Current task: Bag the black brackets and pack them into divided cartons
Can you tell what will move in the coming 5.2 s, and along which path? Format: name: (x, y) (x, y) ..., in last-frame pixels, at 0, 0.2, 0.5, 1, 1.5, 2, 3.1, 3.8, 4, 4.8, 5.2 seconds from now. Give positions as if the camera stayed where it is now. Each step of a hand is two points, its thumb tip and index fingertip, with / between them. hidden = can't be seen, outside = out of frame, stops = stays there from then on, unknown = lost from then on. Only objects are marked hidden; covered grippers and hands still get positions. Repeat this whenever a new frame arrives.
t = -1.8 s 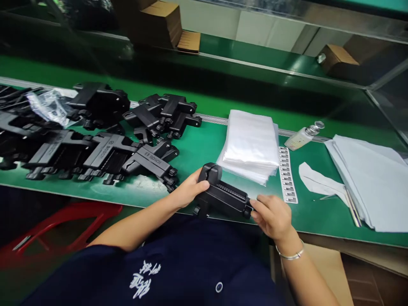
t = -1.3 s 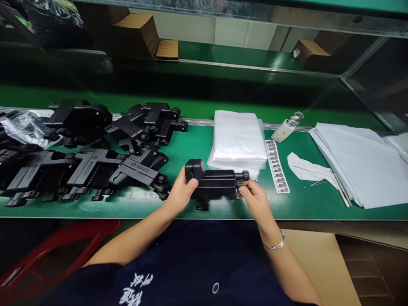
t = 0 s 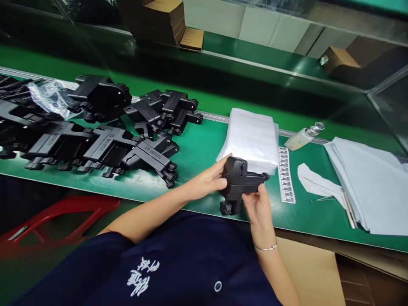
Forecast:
black plastic bracket: (240, 182) (240, 191) (238, 193) (236, 189) (225, 189) (220, 187) (220, 182) (220, 182) (220, 182) (224, 187) (220, 186)
strip of barcode labels: (286, 174) (286, 174) (286, 174) (286, 174) (286, 174) (288, 168) (281, 178) (280, 184) (282, 183) stops
small barcode sticker: hidden hidden hidden hidden hidden hidden (279, 200) (289, 206) (305, 216) (229, 189) (226, 188)
left hand: (232, 180)/(237, 157) (238, 178)/(240, 159) (235, 171)/(240, 161) (217, 183)/(226, 170) (219, 168)/(224, 182) (217, 167)/(219, 168) (272, 208)/(277, 197) (287, 205)/(286, 202) (286, 221)/(286, 202) (217, 181)/(225, 172) (217, 181)/(225, 173)

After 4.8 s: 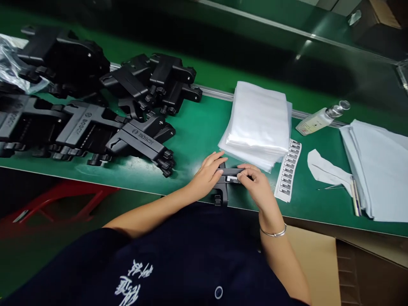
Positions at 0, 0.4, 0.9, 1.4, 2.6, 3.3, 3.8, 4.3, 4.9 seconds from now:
black plastic bracket: (227, 178) (223, 177) (222, 176) (222, 176) (225, 177) (263, 193) (281, 195) (298, 226) (294, 236)
small barcode sticker: (233, 179) (230, 179) (229, 178) (228, 177) (229, 178) (271, 188) (293, 197) hidden hidden
clear plastic bag: hidden hidden hidden hidden (265, 121) (271, 137) (270, 136) (255, 139) (246, 167)
left hand: (220, 170)/(228, 160) (220, 170)/(228, 161) (220, 170)/(228, 160) (220, 184)/(226, 181) (235, 138)/(237, 136) (247, 153)/(255, 145) (246, 155)/(255, 151) (252, 176)/(261, 171) (240, 198)/(250, 189)
right hand: (237, 174)/(239, 181) (234, 173)/(236, 179) (233, 172)/(236, 179) (232, 173)/(235, 179) (238, 185)/(234, 169) (281, 201)/(273, 189) (295, 214)/(294, 201) (320, 241)/(328, 218) (319, 249)/(330, 232)

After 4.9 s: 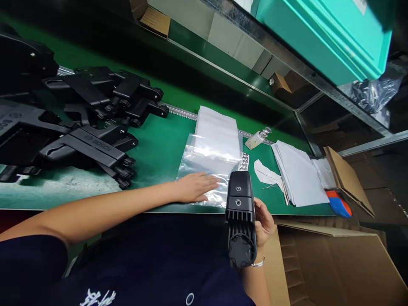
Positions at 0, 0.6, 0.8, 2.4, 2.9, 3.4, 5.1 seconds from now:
black plastic bracket: (241, 217) (265, 230) (259, 224) (199, 187) (200, 209) (217, 202) hidden
clear plastic bag: (207, 173) (215, 167) (218, 159) (213, 193) (215, 213) (236, 202) hidden
left hand: (203, 202)/(212, 193) (215, 201)/(223, 188) (219, 186)/(226, 176) (242, 230)/(254, 228) (199, 203)/(210, 191) (210, 205)/(226, 170) outside
right hand: (257, 223)/(261, 208) (276, 238)/(278, 226) (272, 236)/(273, 222) (209, 201)/(208, 189) (213, 207)/(208, 197) (214, 206)/(217, 191) unknown

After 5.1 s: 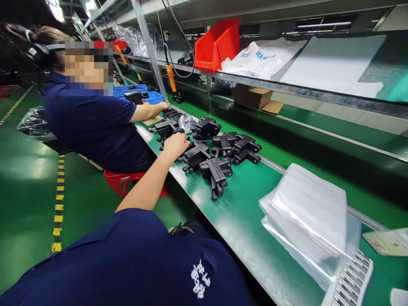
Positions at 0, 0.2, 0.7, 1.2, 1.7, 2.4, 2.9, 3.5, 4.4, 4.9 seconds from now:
black plastic bracket: (166, 128) (162, 127) (167, 123) (270, 249) (284, 259) (268, 249) (261, 233) (278, 240) (269, 214) (281, 238)
left hand: (188, 141)/(186, 141) (169, 125)/(166, 121) (175, 126)/(189, 133) (261, 233)/(273, 230) (271, 260)/(272, 232) (247, 240)/(261, 236) (252, 223)/(257, 209) (269, 215)/(267, 212) (258, 189)/(261, 197) (275, 222)/(282, 210)

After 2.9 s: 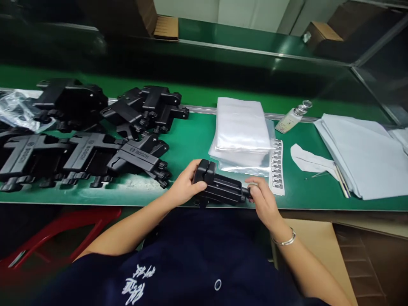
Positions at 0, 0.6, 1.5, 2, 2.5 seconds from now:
black plastic bracket: (220, 185) (234, 178) (218, 164) (236, 176) (245, 188)
left hand: (209, 183)/(208, 164) (219, 164)/(218, 158) (197, 147)/(207, 150) (225, 169)/(228, 150) (242, 164)/(248, 160)
right hand: (251, 185)/(243, 181) (259, 181)/(254, 182) (249, 183)/(234, 188) (256, 175)/(250, 170) (264, 180)/(253, 176)

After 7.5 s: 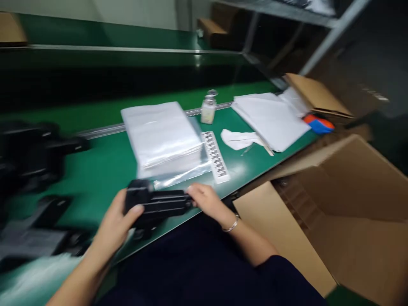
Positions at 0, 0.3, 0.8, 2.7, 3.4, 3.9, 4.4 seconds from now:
black plastic bracket: (156, 206) (163, 203) (155, 205) (139, 200) (139, 200) (133, 201) (149, 198)
left hand: (141, 205)/(141, 190) (141, 211)/(142, 194) (115, 204)/(131, 193) unknown
right hand: (189, 185)/(187, 196) (186, 180)/(185, 188) (173, 192)/(175, 189) unknown

